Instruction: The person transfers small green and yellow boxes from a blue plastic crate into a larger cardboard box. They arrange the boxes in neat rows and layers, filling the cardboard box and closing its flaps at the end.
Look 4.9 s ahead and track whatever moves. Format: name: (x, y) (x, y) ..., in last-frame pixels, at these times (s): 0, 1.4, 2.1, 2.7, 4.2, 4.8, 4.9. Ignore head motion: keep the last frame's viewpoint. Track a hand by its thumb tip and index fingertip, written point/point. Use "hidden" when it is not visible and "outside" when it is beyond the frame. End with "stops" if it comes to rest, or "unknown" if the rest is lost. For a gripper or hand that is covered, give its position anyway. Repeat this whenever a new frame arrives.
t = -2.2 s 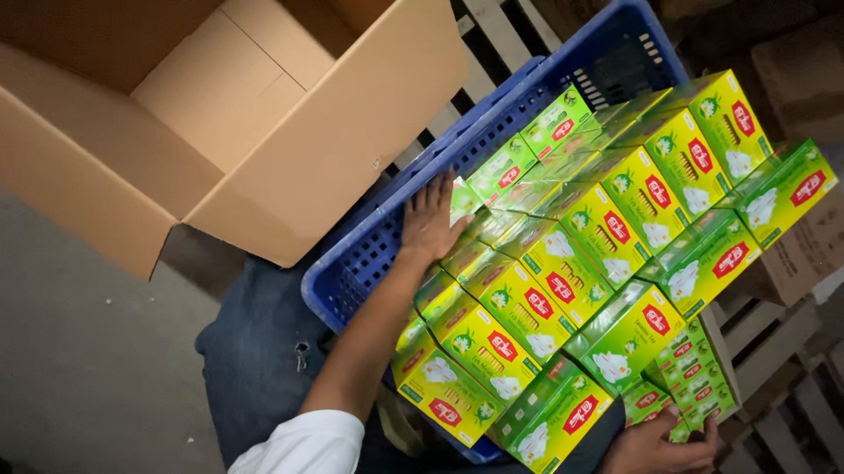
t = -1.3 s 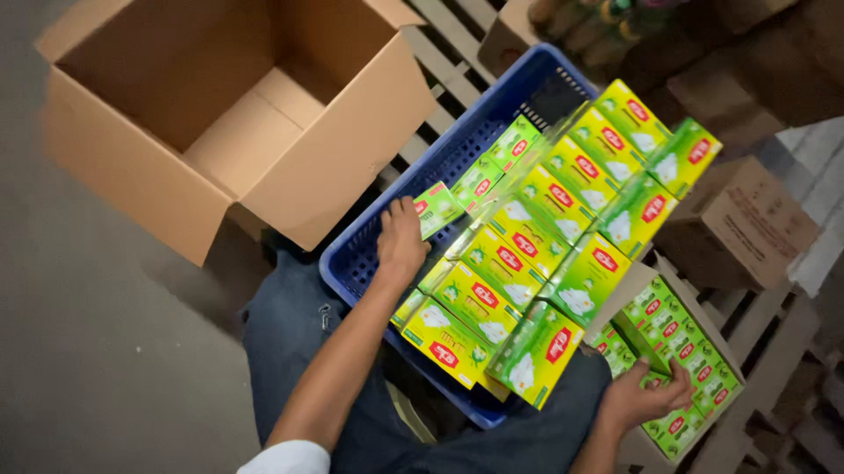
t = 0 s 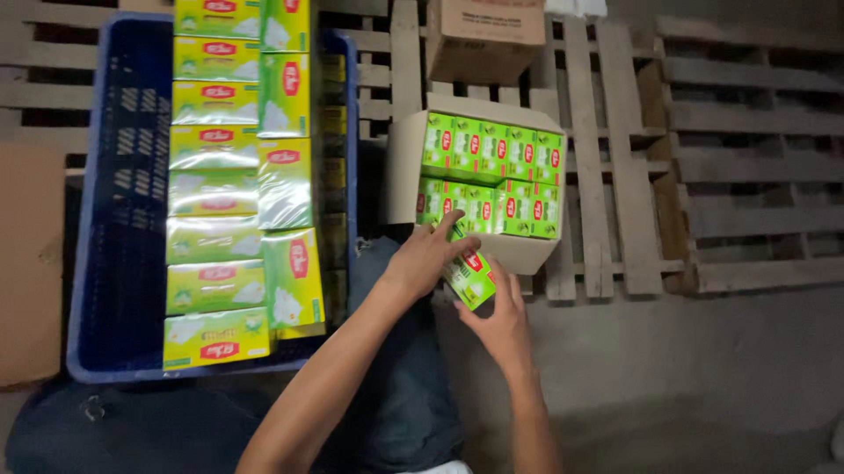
small green tea box: (467, 270) (499, 198) (496, 199) (496, 199) (489, 205) stops
left hand: (435, 265)/(472, 245) (449, 283)/(468, 237) (453, 284)/(469, 238) (463, 286)/(474, 241) (466, 299)/(468, 273) (386, 430)/(397, 369) (362, 433)/(371, 376)
right hand: (453, 307)/(488, 257) (478, 216)/(505, 198) (475, 220)/(500, 202) (472, 217)/(514, 192) (474, 265)/(493, 227) (408, 216)/(402, 213) (411, 223)/(406, 214)

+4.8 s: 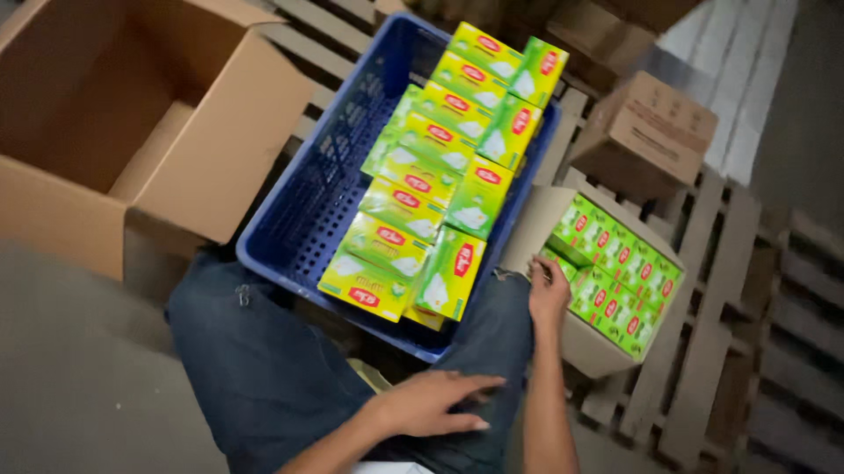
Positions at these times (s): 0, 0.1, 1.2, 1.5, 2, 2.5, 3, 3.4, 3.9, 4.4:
small green tea box: (384, 150) (384, 150) (384, 150) (386, 143) (383, 154) (358, 116) (536, 224) (625, 307) (584, 268) (570, 258)
left hand: (486, 430)/(507, 385) (465, 421)/(483, 378) (383, 179)/(387, 151) (403, 155)/(392, 133) (380, 169)/(378, 156) (380, 151)/(345, 100) (491, 240)/(552, 209) (583, 302)/(649, 280) (553, 356)/(560, 326) (541, 369)/(547, 340)
right hand: (541, 266)/(535, 260) (542, 272)/(541, 263) (551, 273)/(554, 267) (554, 271)/(558, 266) (559, 283)/(567, 278) (535, 264)/(541, 259) (593, 284)/(619, 254) (620, 322)/(632, 316) (594, 268)/(588, 285) (554, 268)/(548, 281)

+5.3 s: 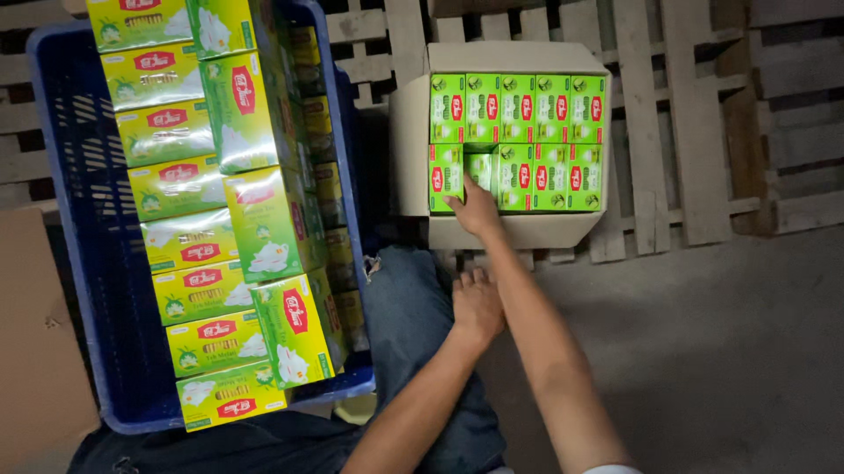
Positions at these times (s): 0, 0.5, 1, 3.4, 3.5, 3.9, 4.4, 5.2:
small green tea box: hidden hidden hidden (181, 163) (157, 169) outside (282, 373) (500, 200)
left hand: (493, 305)/(488, 281) (490, 301)/(484, 287) (504, 317)/(497, 297) (212, 191)/(161, 172) (195, 193)/(130, 178) (65, 309)/outside (252, 420)/(216, 344) (456, 293)/(457, 258)
right hand: (444, 196)/(463, 174) (412, 228)/(442, 156) (425, 229)/(438, 166) unknown

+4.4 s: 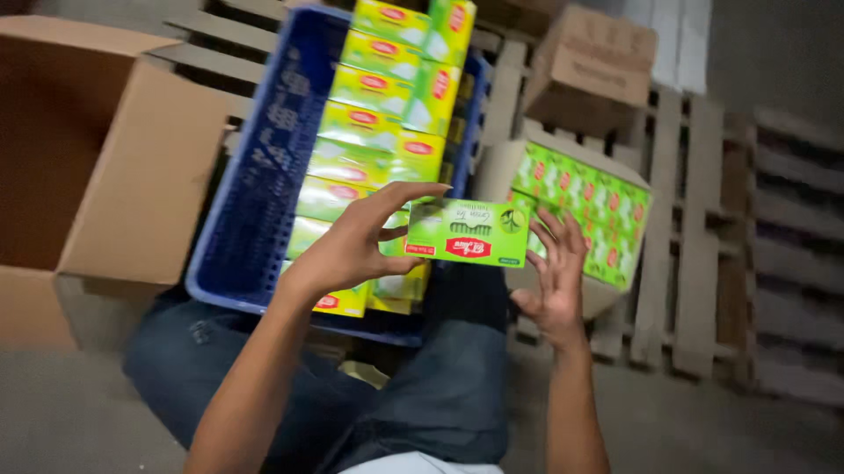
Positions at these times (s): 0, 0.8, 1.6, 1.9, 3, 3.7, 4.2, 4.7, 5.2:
small green tea box: (468, 232) (567, 240) (555, 221) (550, 222) (542, 228) stops
left hand: (419, 265)/(445, 187) (529, 285)/(538, 258) (534, 281)/(540, 265) (535, 278)/(540, 265) (540, 269)/(546, 261) (541, 271)/(547, 259) (543, 269)/(546, 257) (566, 268)/(561, 252) (506, 217)/(501, 232)
right hand: (509, 298)/(568, 214) (571, 252)/(587, 242) (540, 228)/(568, 217) (531, 225)/(566, 215) (515, 232)/(546, 216) (512, 212)/(546, 191) (521, 204)/(542, 186) (577, 239)/(591, 224) (636, 299)/(623, 300)

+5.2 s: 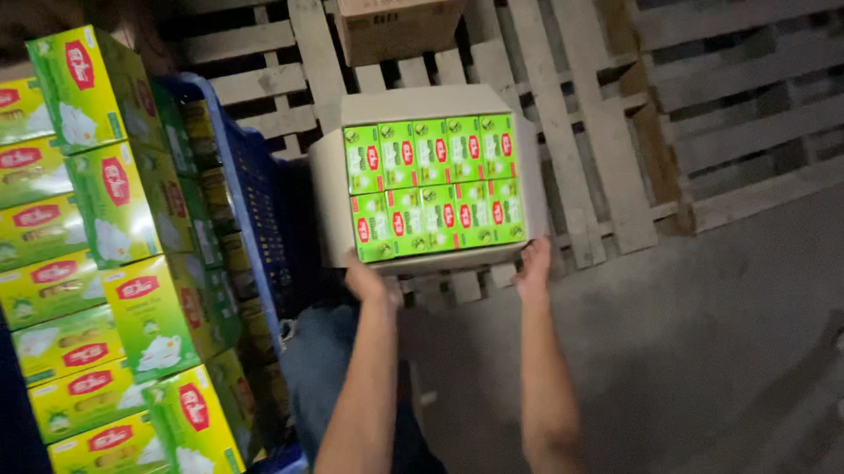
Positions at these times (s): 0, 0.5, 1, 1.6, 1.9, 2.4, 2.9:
left hand: (359, 234)/(370, 243) (363, 253)/(347, 260) (413, 257)/(388, 240) (395, 253)/(359, 253) (401, 264)/(369, 265) (409, 266)/(370, 262) (384, 240)/(355, 238)
right hand: (542, 236)/(533, 240) (477, 260)/(494, 218) (476, 245)/(486, 218) (491, 218)/(511, 212) (489, 210)/(508, 191) (535, 211)/(536, 208) (447, 231)/(465, 198)

